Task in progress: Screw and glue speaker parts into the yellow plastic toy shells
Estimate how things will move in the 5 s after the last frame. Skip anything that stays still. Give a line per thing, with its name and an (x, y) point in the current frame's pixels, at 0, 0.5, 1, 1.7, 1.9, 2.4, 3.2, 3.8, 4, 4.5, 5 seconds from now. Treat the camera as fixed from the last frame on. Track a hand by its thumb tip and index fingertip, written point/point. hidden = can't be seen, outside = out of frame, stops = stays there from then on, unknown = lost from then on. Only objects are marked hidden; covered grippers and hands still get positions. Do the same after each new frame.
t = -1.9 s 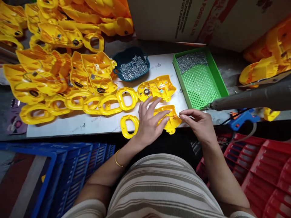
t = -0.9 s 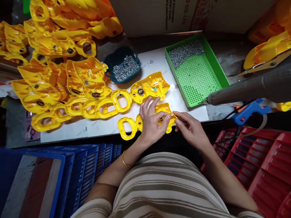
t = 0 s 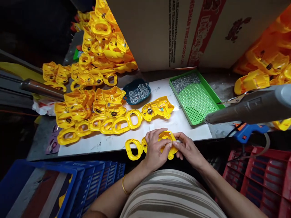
yellow plastic toy shell: (155, 146) (154, 148) (154, 135) stops
left hand: (170, 142)/(172, 143) (173, 141)/(176, 132) (153, 114)/(151, 109) (159, 105)/(161, 104) (161, 102)/(162, 98) (161, 105)/(164, 101) (162, 106)/(162, 106) (165, 107)/(164, 109) (165, 108)/(163, 110) (163, 107)/(163, 109) (162, 105)/(162, 106)
right hand: (173, 141)/(171, 138) (172, 139)/(170, 135) (174, 130)/(174, 125) (164, 108)/(161, 104) (162, 104)/(162, 100) (167, 101)/(168, 99) (175, 106)/(171, 102) (170, 110)/(168, 103) (171, 110)/(167, 103) (163, 103)/(161, 109) (161, 100)/(160, 99)

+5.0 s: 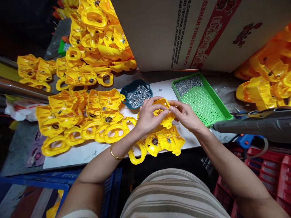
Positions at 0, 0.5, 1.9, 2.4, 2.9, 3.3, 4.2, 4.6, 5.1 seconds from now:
yellow plastic toy shell: (158, 143) (158, 143) outside hidden hidden hidden hidden hidden hidden
yellow plastic toy shell: (150, 117) (155, 135) outside hidden hidden hidden hidden hidden hidden
yellow plastic toy shell: (95, 116) (95, 116) (95, 116) (95, 116) (95, 116) (102, 122) (155, 132) (147, 132) (148, 132)
yellow plastic toy shell: (110, 115) (110, 115) (110, 115) (110, 115) (110, 115) (112, 119) (171, 128) (174, 130) (173, 130)
small round wired speaker: (109, 119) (109, 119) (109, 119) (109, 119) (109, 119) (111, 122) (167, 133) (171, 134) (170, 135)
small round wired speaker: hidden hidden hidden hidden hidden hidden (156, 137) (151, 135) (152, 135)
left hand: (167, 111)/(167, 112) (176, 137)/(175, 125) (67, 1)/(72, 7) unknown
right hand: (168, 107)/(164, 104) (175, 134)/(167, 125) unknown

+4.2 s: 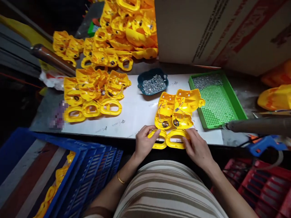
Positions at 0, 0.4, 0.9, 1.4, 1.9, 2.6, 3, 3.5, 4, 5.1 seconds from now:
yellow plastic toy shell: (164, 121) (157, 120) (159, 118) stops
small round wired speaker: (176, 123) (180, 124) (180, 124) (187, 127) (186, 124) (181, 119) stops
small round wired speaker: (165, 124) (159, 122) stops
left hand: (159, 130)/(156, 130) (153, 129)/(149, 125) (173, 130)/(173, 123) (184, 131)/(184, 131) (185, 126)/(184, 129) (180, 123)/(177, 111) (177, 124)/(176, 111) (179, 122)/(180, 108) (179, 121)/(178, 109) (177, 121)/(178, 109)
right hand: (184, 137)/(182, 134) (192, 135)/(194, 128) (181, 125)/(180, 126) (187, 122)/(185, 124) (185, 130)/(184, 123) (181, 121)/(181, 118) (181, 121)/(180, 119) (184, 121)/(182, 118) (184, 122)/(181, 120) (201, 135)/(200, 128)

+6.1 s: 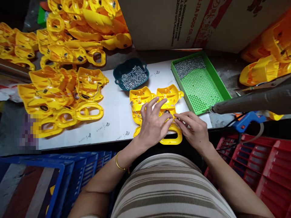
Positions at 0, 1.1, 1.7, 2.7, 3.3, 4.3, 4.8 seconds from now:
yellow plastic toy shell: (141, 114) (141, 114) (141, 114) (141, 117) (142, 117) (139, 120) (139, 120)
small round wired speaker: hidden hidden (147, 118) (147, 118) (146, 117) (138, 119) (141, 115)
left hand: (171, 119)/(171, 119) (168, 126)/(168, 120) (172, 143)/(170, 136) (159, 135)/(156, 133) (140, 127)/(138, 126) (139, 116)/(139, 111) (137, 117)/(138, 115)
right hand: (178, 121)/(173, 117) (180, 118)/(178, 117) (173, 121)/(171, 121) (174, 127)/(171, 120) (149, 118)/(150, 118) (146, 114)/(144, 108) (142, 118)/(140, 114)

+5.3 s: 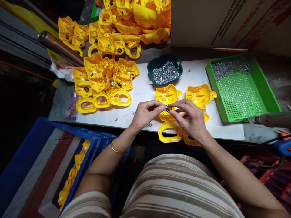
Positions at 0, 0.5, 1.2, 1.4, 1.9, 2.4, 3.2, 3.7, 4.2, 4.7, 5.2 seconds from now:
small round wired speaker: (168, 108) (165, 105) (167, 108) (169, 108) (171, 106) (167, 107) (165, 115) (163, 113) (164, 113) (166, 113) (167, 114)
left hand: (166, 108)/(165, 107) (165, 107)/(163, 104) (165, 110)/(167, 109) (165, 108)/(166, 108) (162, 106)/(162, 103) (162, 119)/(163, 115) (156, 114)/(153, 107) (162, 120)/(156, 101) (164, 116)/(158, 100) (164, 116)/(160, 98) (165, 118)/(163, 100)
right hand: (171, 111)/(170, 108) (169, 113)/(170, 106) (168, 110)/(167, 106) (169, 112)/(168, 104) (172, 108)/(171, 104) (168, 109)/(170, 106) (165, 116)/(165, 113) (165, 113)/(164, 111) (167, 114)/(166, 111) (171, 116)/(170, 114) (169, 117)/(169, 115)

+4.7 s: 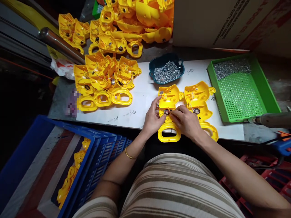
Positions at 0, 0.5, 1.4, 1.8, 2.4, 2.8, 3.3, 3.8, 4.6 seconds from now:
yellow plastic toy shell: (169, 113) (171, 114) (170, 115) (169, 113) (169, 113) (168, 115) (171, 115) (171, 115) (173, 120)
small round wired speaker: (167, 112) (168, 113) (168, 114) (168, 114) (168, 114) (168, 114) (168, 114) (168, 114) (172, 117)
left hand: (165, 115)/(161, 97) (166, 117)/(164, 99) (169, 130)/(164, 127) (167, 127)/(165, 126) (163, 122)/(159, 122) (162, 113)/(161, 112) (167, 113)/(167, 112) (167, 118)/(164, 116) (177, 107)/(178, 102)
right hand: (172, 115)/(171, 113) (170, 116)/(170, 114) (172, 122)/(171, 122) (171, 125)/(170, 121) (181, 129)/(171, 121) (180, 131)/(170, 123) (170, 104)/(168, 106) (173, 102)/(172, 104) (180, 103)/(182, 109)

